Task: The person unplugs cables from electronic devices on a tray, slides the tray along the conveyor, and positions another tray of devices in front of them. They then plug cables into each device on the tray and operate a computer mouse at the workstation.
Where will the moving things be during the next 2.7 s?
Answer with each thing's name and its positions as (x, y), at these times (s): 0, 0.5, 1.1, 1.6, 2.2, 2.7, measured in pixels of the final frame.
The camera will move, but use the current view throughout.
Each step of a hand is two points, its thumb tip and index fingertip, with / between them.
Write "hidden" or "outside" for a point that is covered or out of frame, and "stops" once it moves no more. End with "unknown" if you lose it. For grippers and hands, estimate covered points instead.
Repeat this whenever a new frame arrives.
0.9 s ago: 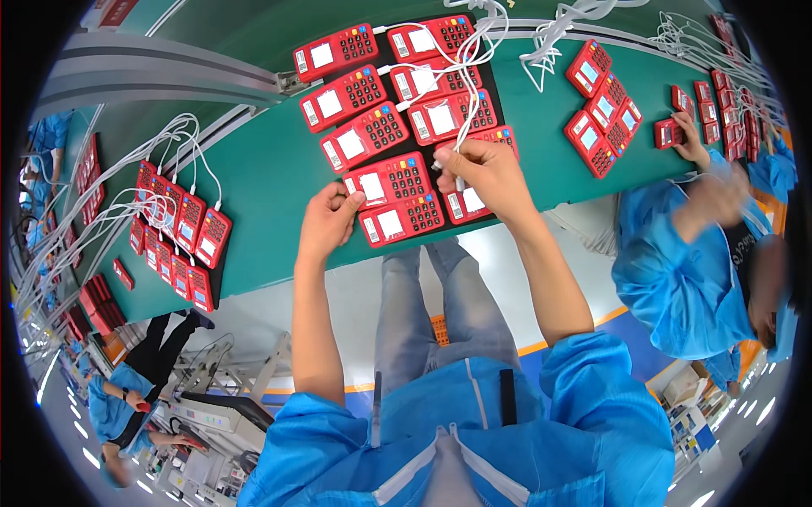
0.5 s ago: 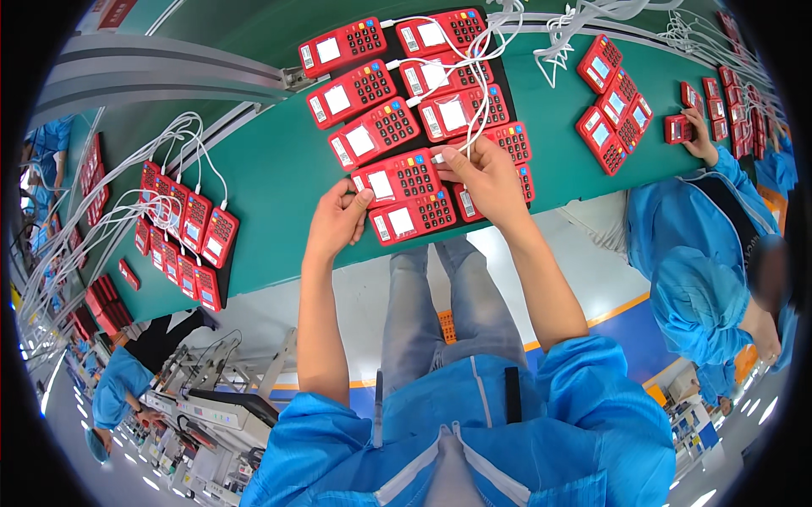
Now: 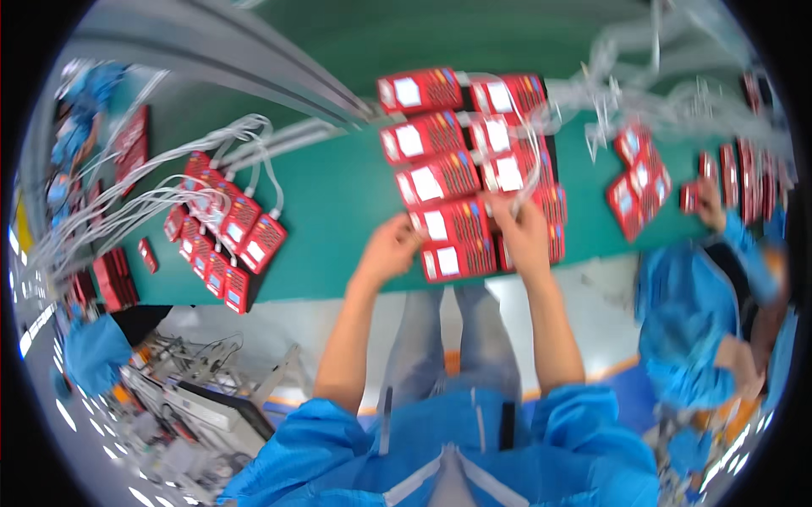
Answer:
white charging cable: (532, 167) (548, 179) (521, 183) stops
white charging cable: (538, 161) (552, 160) (541, 199) (536, 201) (534, 198) (530, 198)
left hand: (425, 232)/(419, 234) (448, 219)/(442, 223) (424, 251)/(408, 264) (424, 255)/(417, 267) (427, 253)/(425, 261) (425, 251)/(420, 267)
right hand: (495, 203)/(488, 200) (527, 205)/(523, 209) (518, 248)/(519, 253) (502, 238)/(499, 244) (495, 236)/(493, 242) (533, 215)/(561, 198)

